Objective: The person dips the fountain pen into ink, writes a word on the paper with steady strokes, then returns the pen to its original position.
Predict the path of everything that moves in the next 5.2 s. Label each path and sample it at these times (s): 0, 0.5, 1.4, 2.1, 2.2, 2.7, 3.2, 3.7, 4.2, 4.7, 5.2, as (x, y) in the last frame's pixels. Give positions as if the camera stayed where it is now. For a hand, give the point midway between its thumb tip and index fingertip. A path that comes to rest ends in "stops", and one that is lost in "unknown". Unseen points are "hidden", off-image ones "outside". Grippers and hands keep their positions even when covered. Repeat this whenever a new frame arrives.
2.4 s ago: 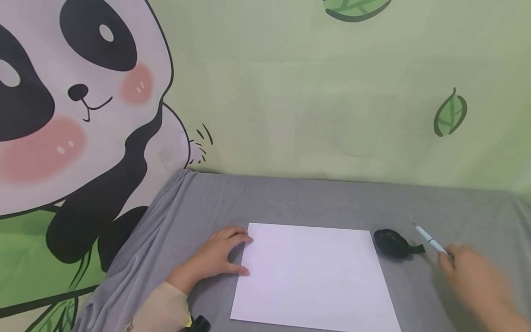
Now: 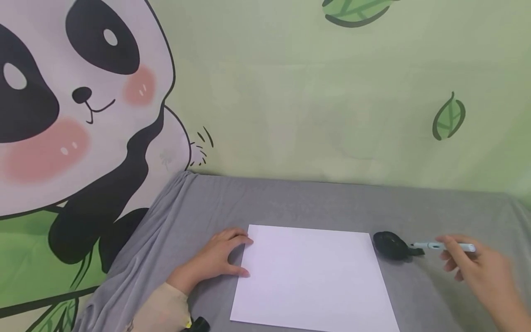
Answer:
light blue fountain pen: (442, 246) (442, 246) (446, 240) (430, 235) (427, 235) (422, 245) (417, 248) stops
right hand: (423, 233) (417, 238) (417, 232) (402, 226) (398, 227) (394, 235) (388, 239) stops

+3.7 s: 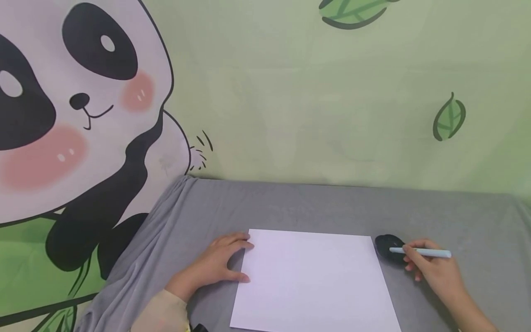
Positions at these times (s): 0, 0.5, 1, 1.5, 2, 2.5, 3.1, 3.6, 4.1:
light blue fountain pen: (418, 252) (419, 251) (419, 252) (418, 253) (420, 251) (421, 251) (425, 250) (430, 245) (428, 238)
right hand: (390, 241) (389, 242) (389, 242) (387, 242) (390, 241) (393, 239) (390, 237) (392, 234) (390, 229)

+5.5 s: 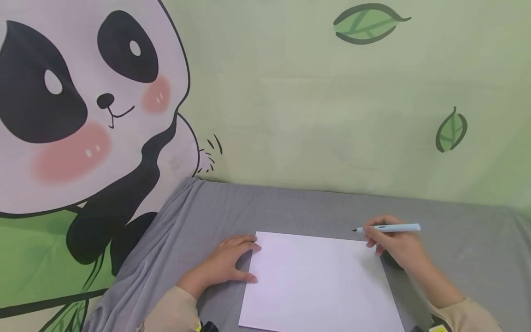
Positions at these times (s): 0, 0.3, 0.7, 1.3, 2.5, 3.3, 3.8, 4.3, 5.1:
light blue fountain pen: (387, 229) (376, 228) (362, 233) (346, 240) (336, 251) (336, 252) (337, 252) (339, 252) (342, 252)
right hand: (353, 224) (343, 225) (331, 229) (319, 236) (310, 245) (312, 246) (313, 246) (315, 247) (318, 246)

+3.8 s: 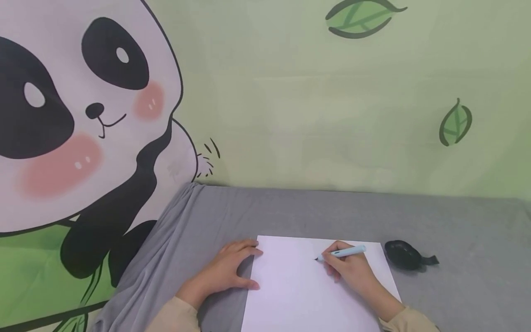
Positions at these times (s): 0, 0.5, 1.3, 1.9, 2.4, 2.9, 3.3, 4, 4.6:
light blue fountain pen: (340, 254) (342, 253) (345, 254) (348, 253) (351, 253) (353, 253) (355, 252) (358, 251) (360, 250)
right hand: (315, 249) (317, 249) (320, 248) (324, 247) (327, 247) (329, 247) (331, 246) (335, 246) (338, 245)

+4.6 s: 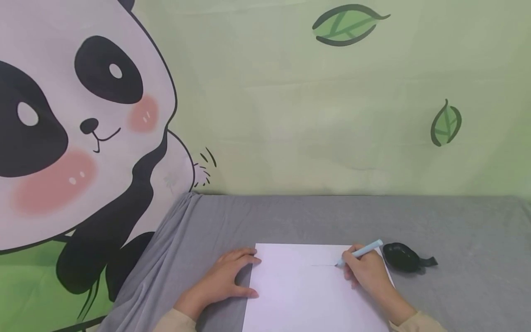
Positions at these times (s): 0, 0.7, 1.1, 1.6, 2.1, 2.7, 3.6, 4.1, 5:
light blue fountain pen: (358, 254) (361, 253) (359, 250) (351, 251) (347, 254) (346, 255) (346, 256) (345, 258) (344, 260)
right hand: (336, 249) (337, 249) (331, 243) (325, 244) (321, 247) (320, 248) (321, 251) stops

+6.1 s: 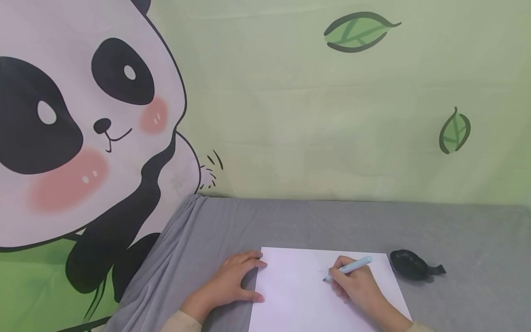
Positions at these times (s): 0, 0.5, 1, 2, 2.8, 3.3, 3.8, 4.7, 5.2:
light blue fountain pen: (348, 269) (345, 271) (344, 272) (342, 274) (356, 260) (355, 262) (353, 263) (353, 265) (356, 268)
right hand: (323, 265) (321, 267) (319, 268) (317, 269) (329, 254) (329, 256) (327, 257) (328, 260) (332, 263)

